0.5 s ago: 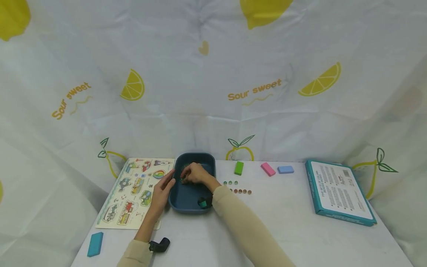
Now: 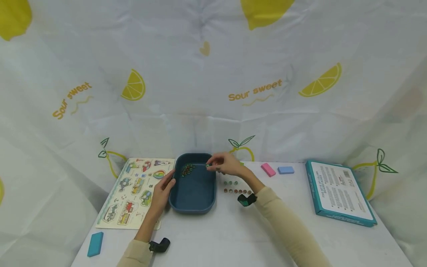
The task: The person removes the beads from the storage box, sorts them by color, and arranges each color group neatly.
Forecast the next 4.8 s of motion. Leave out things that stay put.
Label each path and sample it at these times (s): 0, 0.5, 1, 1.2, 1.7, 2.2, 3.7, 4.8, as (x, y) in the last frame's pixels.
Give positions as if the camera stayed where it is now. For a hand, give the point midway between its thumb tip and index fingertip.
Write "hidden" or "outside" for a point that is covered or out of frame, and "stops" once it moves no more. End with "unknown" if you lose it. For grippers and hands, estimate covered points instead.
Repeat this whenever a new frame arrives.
green glass bead: (207, 165) (243, 181) stops
green glass bead: hidden hidden hidden hidden hidden (189, 171) (246, 183) (245, 184)
right hand: (212, 168) (249, 184) (246, 182) (235, 171) (191, 166) (192, 173) (251, 186) (187, 174)

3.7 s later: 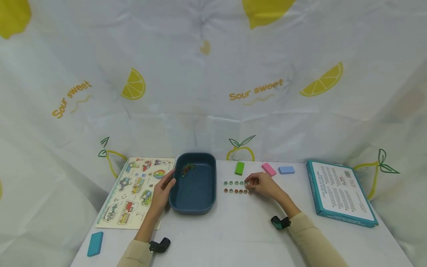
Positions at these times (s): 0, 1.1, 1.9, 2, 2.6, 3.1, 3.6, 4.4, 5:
green glass bead: hidden hidden (201, 162) (213, 163) (251, 184) stops
red glass bead: hidden hidden hidden hidden hidden hidden hidden (184, 175) (230, 170)
right hand: (251, 186) (187, 174) (206, 164) (217, 166) (256, 186) (248, 171) (199, 161) (188, 174) (234, 172)

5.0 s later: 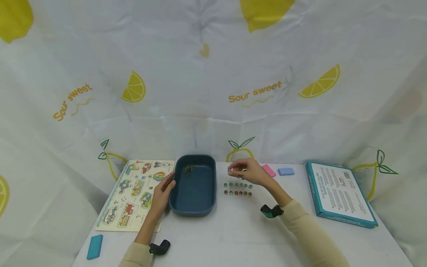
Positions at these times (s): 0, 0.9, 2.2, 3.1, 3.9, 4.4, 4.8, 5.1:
red glass bead: (230, 171) (256, 194) stops
red glass bead: hidden hidden (184, 177) (255, 188) (260, 195) stops
right hand: (234, 174) (262, 198) (187, 179) (259, 190) (258, 184) (197, 161) (190, 175) (189, 175)

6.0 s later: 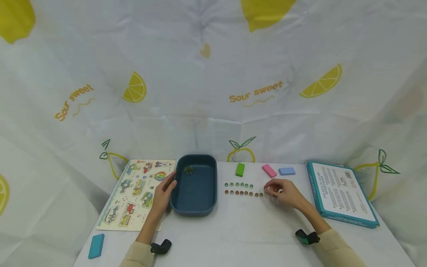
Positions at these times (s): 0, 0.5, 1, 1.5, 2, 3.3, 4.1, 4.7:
red glass bead: hidden hidden hidden hidden (187, 174) (271, 194) stops
right hand: (269, 191) (271, 197) (227, 166) (192, 171) (190, 173) (275, 196) (200, 160) (196, 172)

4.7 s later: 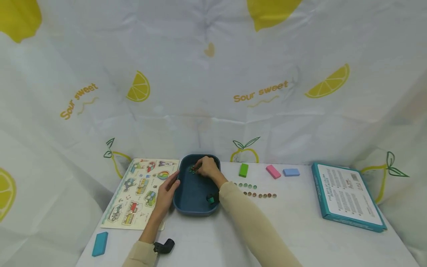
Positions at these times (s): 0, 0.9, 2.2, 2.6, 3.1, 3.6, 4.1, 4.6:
red glass bead: (196, 171) (238, 173) (279, 197) stops
red glass bead: hidden hidden hidden hidden hidden (193, 171) (242, 170) (285, 197)
right hand: (199, 171) (243, 176) (276, 185) (220, 157) (195, 169) (196, 170) (247, 173) (291, 199)

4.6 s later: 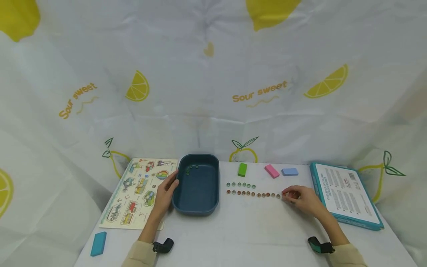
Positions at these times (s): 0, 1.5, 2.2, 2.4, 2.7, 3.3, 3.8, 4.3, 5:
green glass bead: hidden hidden (192, 171) (199, 160) (239, 166) (259, 186) stops
right hand: (289, 198) (199, 166) (197, 171) (204, 162) (243, 168) (264, 189) (254, 172) (197, 163) (193, 172)

